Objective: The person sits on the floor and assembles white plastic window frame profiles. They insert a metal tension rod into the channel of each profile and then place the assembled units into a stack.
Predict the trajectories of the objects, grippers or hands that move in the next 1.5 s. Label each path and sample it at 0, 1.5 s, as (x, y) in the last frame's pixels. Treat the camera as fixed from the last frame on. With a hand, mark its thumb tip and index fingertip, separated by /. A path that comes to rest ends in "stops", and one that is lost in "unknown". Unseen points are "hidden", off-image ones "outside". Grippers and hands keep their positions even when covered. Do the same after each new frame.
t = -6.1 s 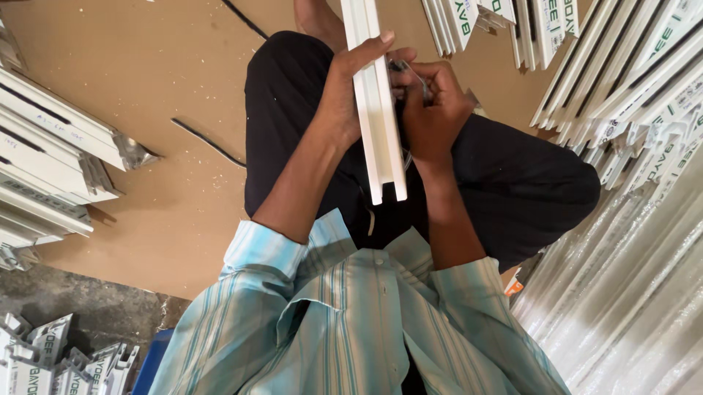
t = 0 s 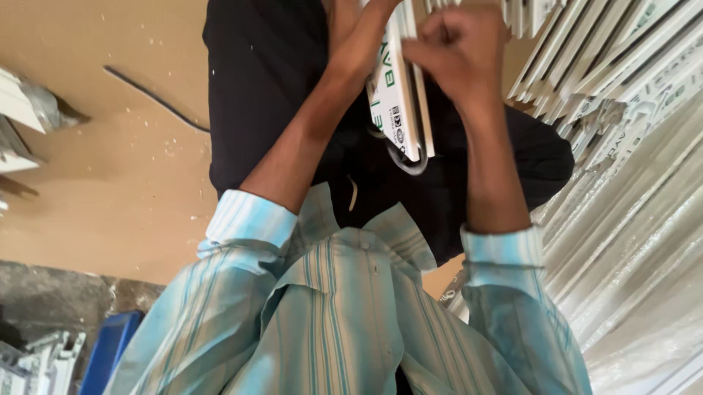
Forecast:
white plastic window profile with green lettering: (395, 60) (359, 50)
right hand: (408, 42)/(419, 40) outside

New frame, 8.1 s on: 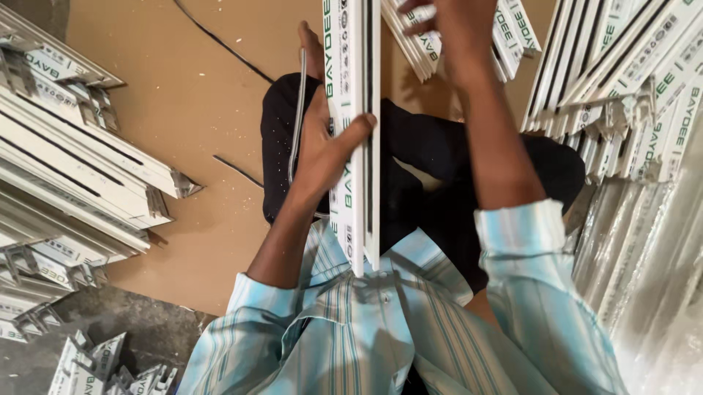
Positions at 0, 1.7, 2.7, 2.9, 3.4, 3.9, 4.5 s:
white plastic window profile with green lettering: (354, 99) (348, 116) (359, 133) stops
thin gray flexible rod: (297, 126) (553, 272) (469, 242) stops
left hand: (367, 120)/(359, 92) (343, 74)/(358, 76) (319, 80)/(357, 99) stops
right hand: outside (681, 225)/(669, 220) (372, 199)/(368, 207) (366, 201)/(369, 192) (367, 200)/(379, 186) stops

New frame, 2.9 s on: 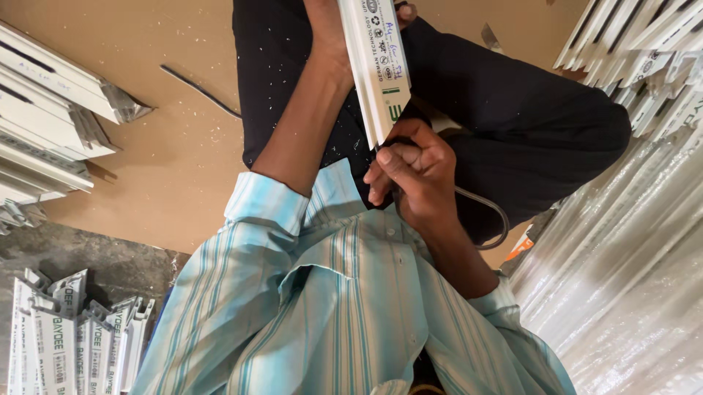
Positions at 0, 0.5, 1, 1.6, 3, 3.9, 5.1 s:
white plastic window profile with green lettering: (373, 49) (375, 52) (374, 51) (373, 53) (373, 54) outside outside
thin gray flexible rod: (497, 208) (496, 211) (496, 209) (497, 209) (496, 208) (504, 206) (457, 207)
right hand: (384, 150)/(386, 136) (385, 150)/(399, 129) (385, 146)/(398, 125) (387, 149)/(403, 126) (387, 148)/(408, 127) (350, 141)/(377, 115) (325, 141)/(328, 121)

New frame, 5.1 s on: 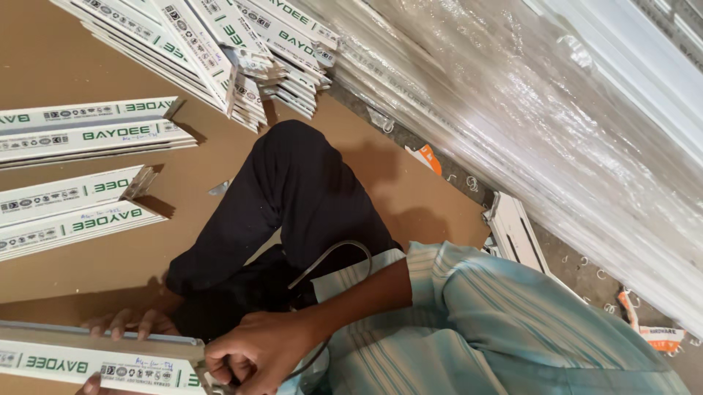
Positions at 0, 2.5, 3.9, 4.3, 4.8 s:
white plastic window profile with green lettering: (77, 362) hidden hidden (71, 364) (156, 326)
thin gray flexible rod: (357, 247) hidden (322, 285) (332, 356) (311, 312)
left hand: (89, 373)/(94, 337) (400, 318)/(415, 298) (390, 315)/(403, 300) (221, 393)/(208, 363) (168, 333)/(174, 313)

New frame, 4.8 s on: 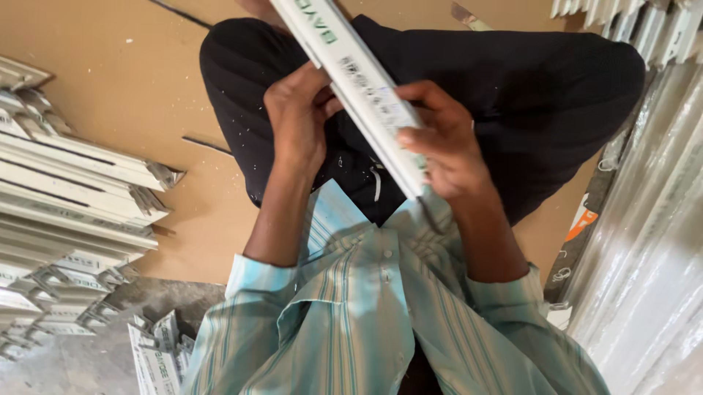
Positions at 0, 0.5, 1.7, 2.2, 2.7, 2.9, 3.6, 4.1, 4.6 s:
white plastic window profile with green lettering: (335, 55) (381, 61) (414, 191) (427, 174) (379, 139) (354, 105) outside outside outside
thin gray flexible rod: (423, 208) (435, 168) hidden (440, 217) (378, 170) (354, 136) hidden hidden hidden
left hand: (326, 70)/(345, 63) (318, 7)/(338, 14) unknown
right hand: (402, 138)/(392, 98) (496, 186)/(473, 145) (546, 328)/(517, 273) (557, 323)/(539, 281) (565, 302)/(534, 258) (544, 274)/(513, 228) (400, 161)/(414, 65) outside outside

